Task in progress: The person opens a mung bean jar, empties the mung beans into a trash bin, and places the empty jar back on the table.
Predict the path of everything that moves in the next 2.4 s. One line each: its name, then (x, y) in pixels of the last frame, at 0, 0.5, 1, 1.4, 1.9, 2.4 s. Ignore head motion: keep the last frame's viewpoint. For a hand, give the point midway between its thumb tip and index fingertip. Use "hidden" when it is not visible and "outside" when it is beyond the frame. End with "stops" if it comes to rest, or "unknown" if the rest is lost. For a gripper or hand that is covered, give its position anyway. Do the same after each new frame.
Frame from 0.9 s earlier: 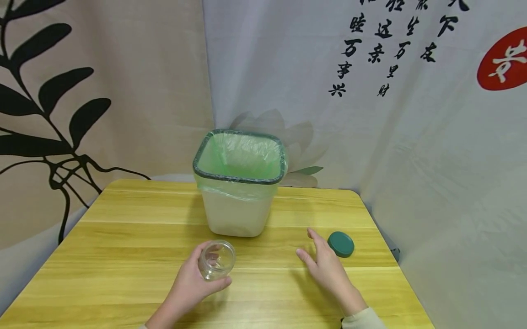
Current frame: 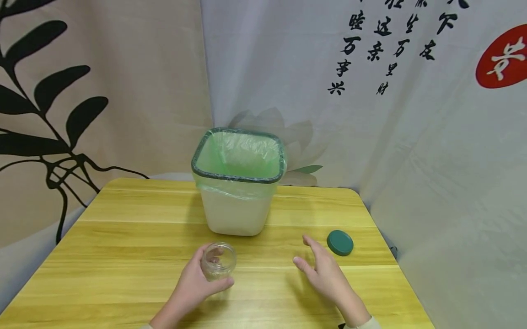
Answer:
clear glass jar: (219, 261) (235, 260) (266, 254) (278, 251) (284, 244) (284, 242)
left hand: (222, 261) (237, 261) (267, 255) (277, 252) (281, 244) (280, 243)

